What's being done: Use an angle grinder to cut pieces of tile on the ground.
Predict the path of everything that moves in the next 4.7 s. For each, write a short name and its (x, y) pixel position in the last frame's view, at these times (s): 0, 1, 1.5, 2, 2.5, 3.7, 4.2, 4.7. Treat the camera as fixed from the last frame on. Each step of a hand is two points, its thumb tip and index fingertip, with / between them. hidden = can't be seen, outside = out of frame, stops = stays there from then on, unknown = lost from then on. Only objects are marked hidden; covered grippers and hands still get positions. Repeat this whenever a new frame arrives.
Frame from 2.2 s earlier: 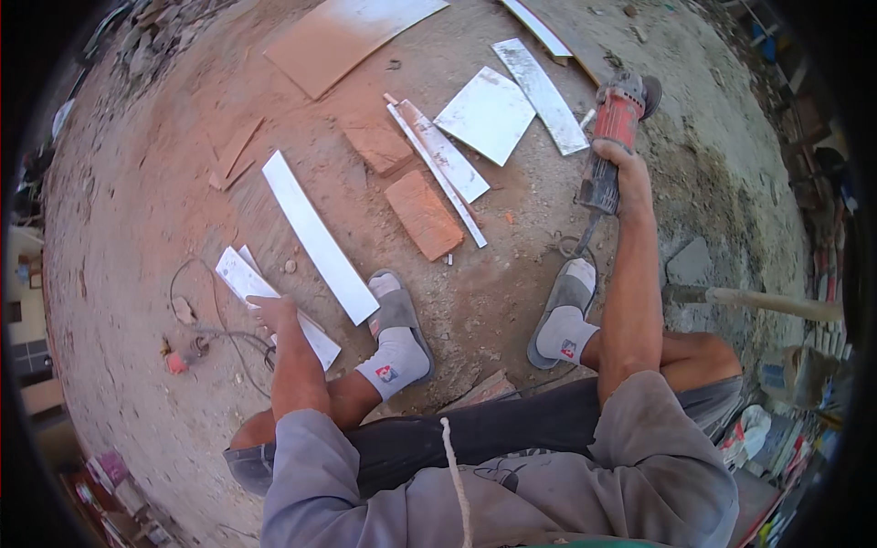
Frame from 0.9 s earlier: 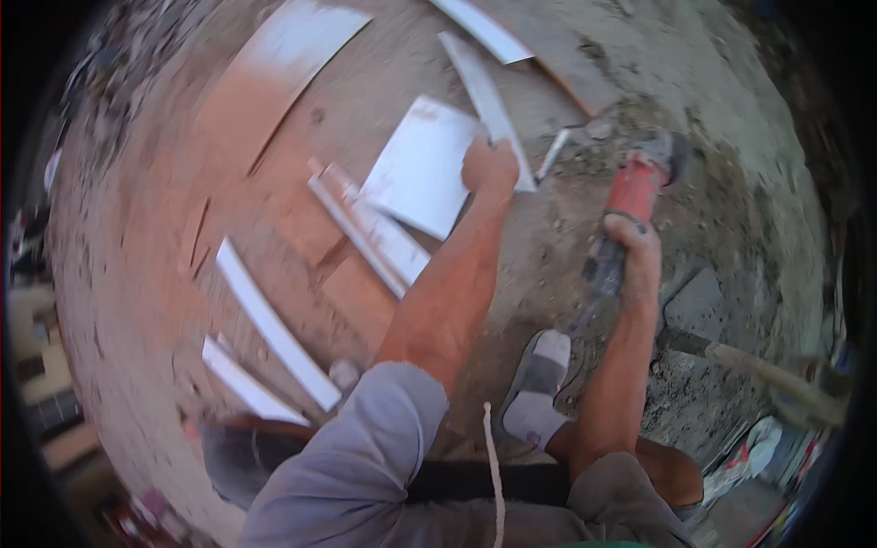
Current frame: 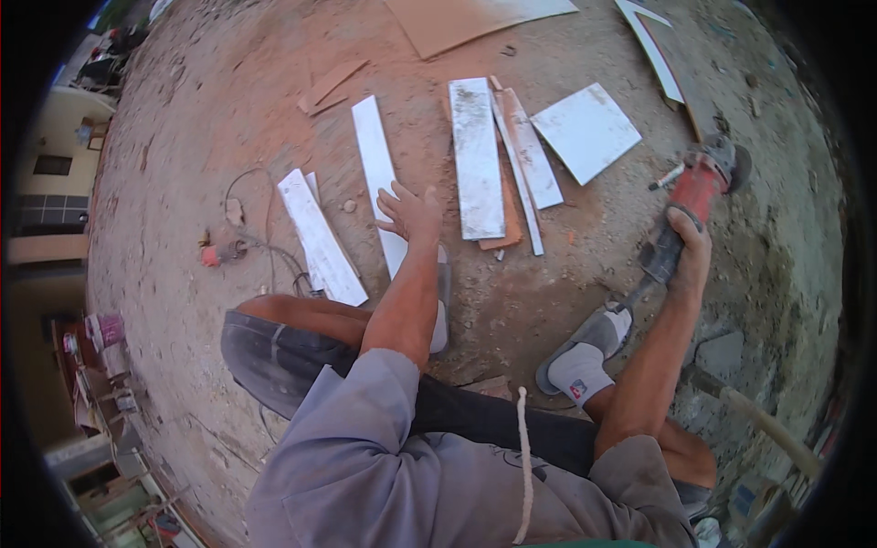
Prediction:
red and black angle grinder: (692, 203) (668, 194) (670, 201) (663, 196) (649, 190) (653, 191) (641, 181) (642, 185)
long clean white tile strip: (381, 178) (468, 150) (471, 152) (480, 152) stops
left hand: (433, 194)/(393, 184) (488, 190)/(445, 166) (489, 192)/(450, 159) (504, 191)/(460, 169) (499, 145)/(453, 122) (509, 187)/(461, 167) (469, 202)/(452, 195) (483, 239)/(477, 234)
right hand: (673, 213)/(671, 205) (652, 207)/(651, 206) (655, 209)/(653, 209) (643, 207)/(644, 208) (632, 203)/(634, 205) (634, 202)/(636, 202) (627, 196)/(627, 197) (624, 198)/(625, 197)

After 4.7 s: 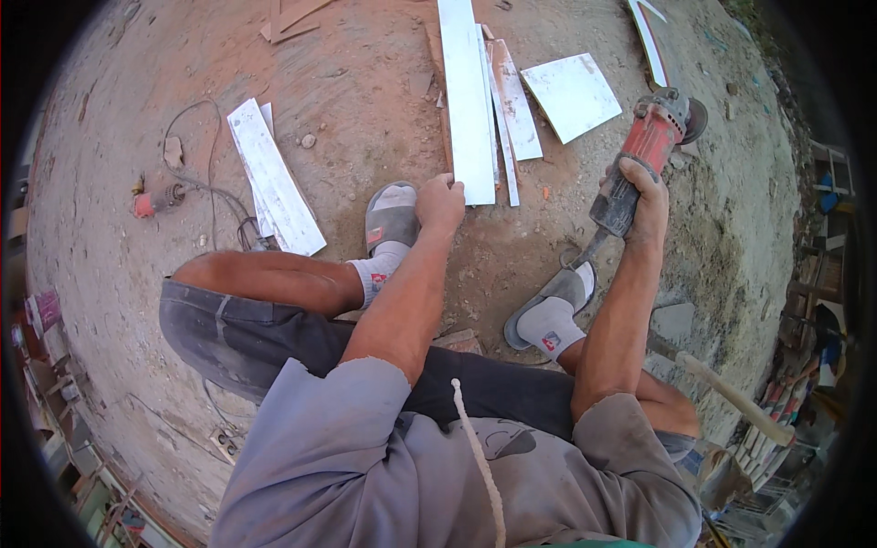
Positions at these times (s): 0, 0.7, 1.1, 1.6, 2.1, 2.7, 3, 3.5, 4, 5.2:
red and black angle grinder: (644, 155) (597, 147) (583, 142) (647, 145) (659, 161) (676, 169) (667, 159) (703, 193) (654, 162) (541, 232)
left hand: (458, 183)/(450, 178) (467, 129)/(458, 141) (563, 144)/(541, 163) (624, 223)/(623, 197) (616, 246)/(613, 221) (641, 243)/(642, 225) (627, 192)/(621, 200) (643, 220)/(640, 235) (583, 212)/(576, 182) (449, 92)/(434, 102)
right hand: (628, 163)/(624, 162) (576, 169)/(577, 164) (564, 166)/(561, 155) (638, 163)/(613, 146) (658, 160)/(642, 155) (677, 179)/(654, 160) (660, 161)/(633, 149) (708, 185)/(685, 167) (638, 159)/(638, 159) (530, 243)/(554, 231)

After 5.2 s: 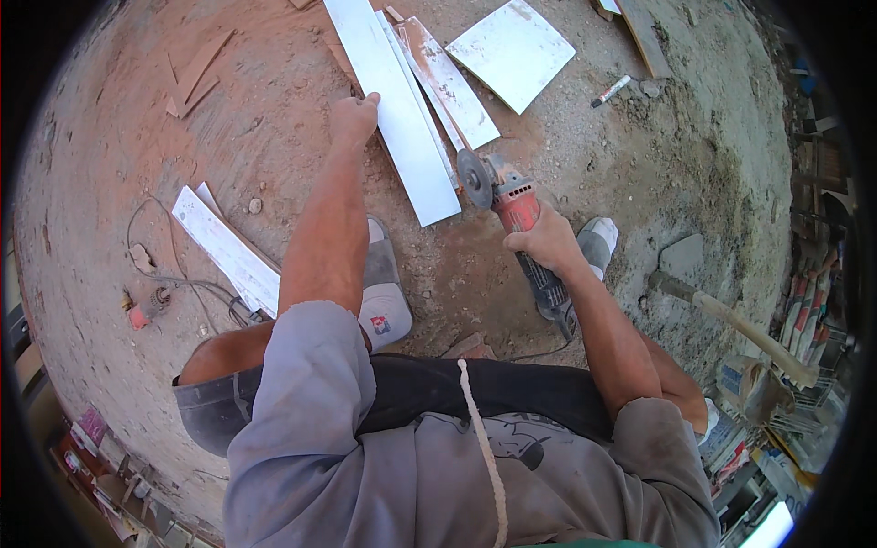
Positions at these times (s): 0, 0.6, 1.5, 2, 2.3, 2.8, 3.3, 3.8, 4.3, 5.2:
red and black angle grinder: (521, 222) (520, 230) (528, 227) (534, 224) (527, 230) (521, 230) (518, 225) (496, 169) (461, 92) (510, 66)
left hand: (377, 96)/(367, 110) (379, 96)/(364, 106) (383, 95)/(367, 83) (385, 93)/(369, 80) (382, 93)/(364, 77) (379, 92)/(356, 72) (382, 93)/(357, 74) (383, 96)/(360, 79) (385, 102)/(363, 81) (415, 106)/(355, 86)
right hand: (511, 241)/(535, 213) (511, 251)/(536, 225) (517, 251)/(535, 222) (520, 245)/(539, 221) (517, 251)/(542, 224) (512, 251)/(538, 226) (511, 248)/(535, 222) (485, 195)/(506, 181) (449, 111)/(476, 100) (487, 81)/(497, 86)

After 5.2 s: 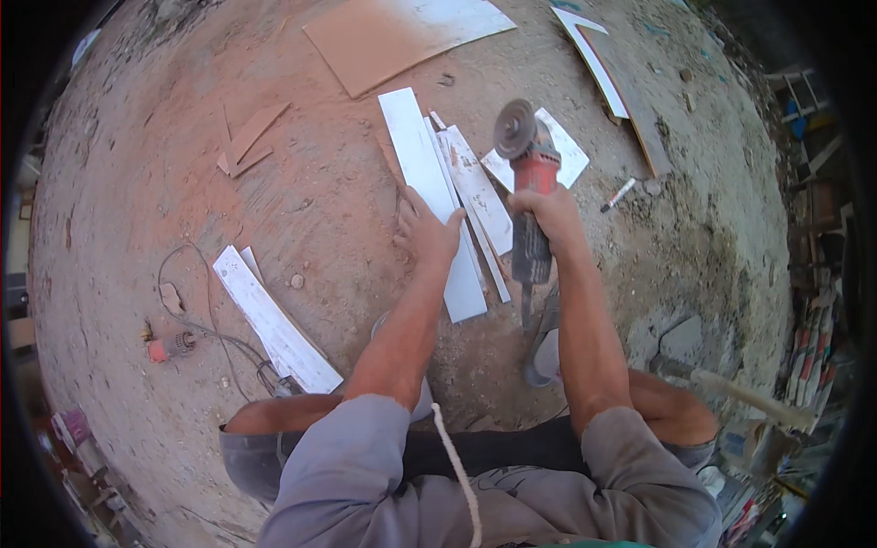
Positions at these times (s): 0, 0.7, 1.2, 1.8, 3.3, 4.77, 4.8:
red and black angle grinder: (534, 185) (544, 225) (583, 208) (536, 197) (422, 150) (415, 146) (414, 147)
dirt-smudged white tile strip: (455, 199) (455, 199) (455, 199) (455, 199) (456, 233) (449, 230) (449, 231)
long clean white tile strip: (432, 200) (332, 246) (338, 235) stops
left hand: (449, 212)/(399, 187) (361, 236)/(327, 228) (578, 295)/(563, 279) (473, 250)/(455, 216) (431, 218)/(403, 205) (428, 219)/(397, 210) (429, 219)/(397, 210)
right hand: (515, 200)/(523, 202) (546, 228)/(531, 236) (590, 206)/(553, 204) (506, 231)/(524, 219) (425, 194)/(444, 170) (416, 187)/(438, 166) (416, 188)/(439, 165)

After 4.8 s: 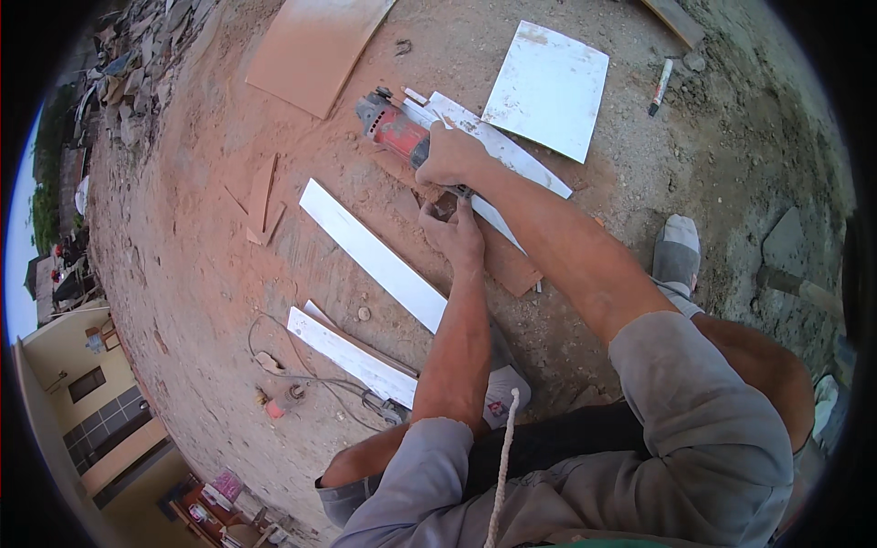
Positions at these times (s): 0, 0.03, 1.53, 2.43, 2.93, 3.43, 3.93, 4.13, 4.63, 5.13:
red and black angle grinder: (404, 137) (405, 138) (411, 140) (416, 141) (414, 142) (418, 145) (418, 148) (420, 149) stops
right hand: (426, 180)/(442, 142) (427, 180)/(443, 141) (429, 183)/(445, 146) (435, 190)/(450, 150) (435, 193)/(451, 152) (437, 194)/(456, 154) (439, 197)/(457, 156) (441, 198)/(459, 158) (443, 200)/(460, 159) (446, 205)/(465, 163)

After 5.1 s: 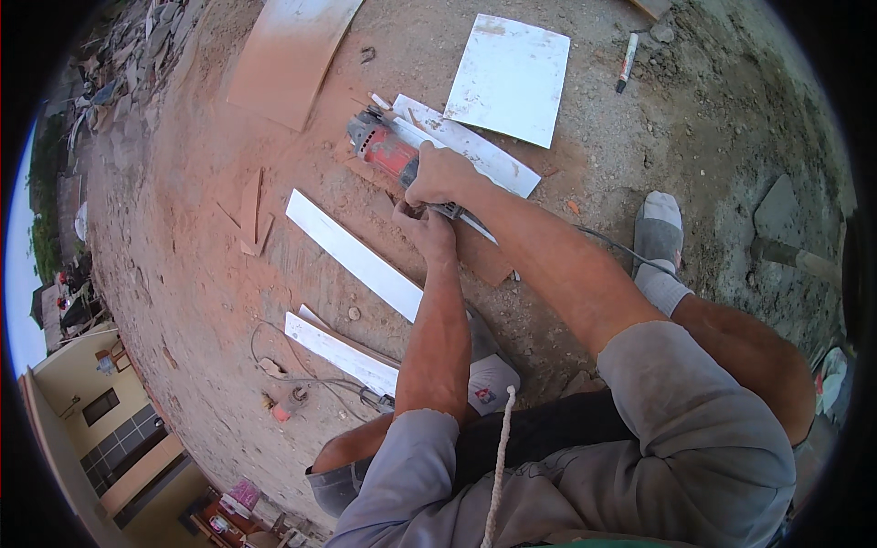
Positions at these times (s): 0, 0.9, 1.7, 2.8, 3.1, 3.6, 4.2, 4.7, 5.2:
red and black angle grinder: (392, 156) (403, 162) (406, 164) (412, 167) (416, 168) (417, 171) (424, 172) stops
dirt-smudged white tile strip: (466, 219) (433, 153) (431, 151) (435, 155) (437, 156) stops
right hand: (415, 204)/(433, 161) (426, 205)/(442, 165) (433, 208)/(446, 168) (438, 215)/(452, 172) (441, 217)/(456, 174) (444, 219)/(458, 176) (451, 220)/(463, 178) (454, 223)/(466, 181) (457, 226)/(470, 183)

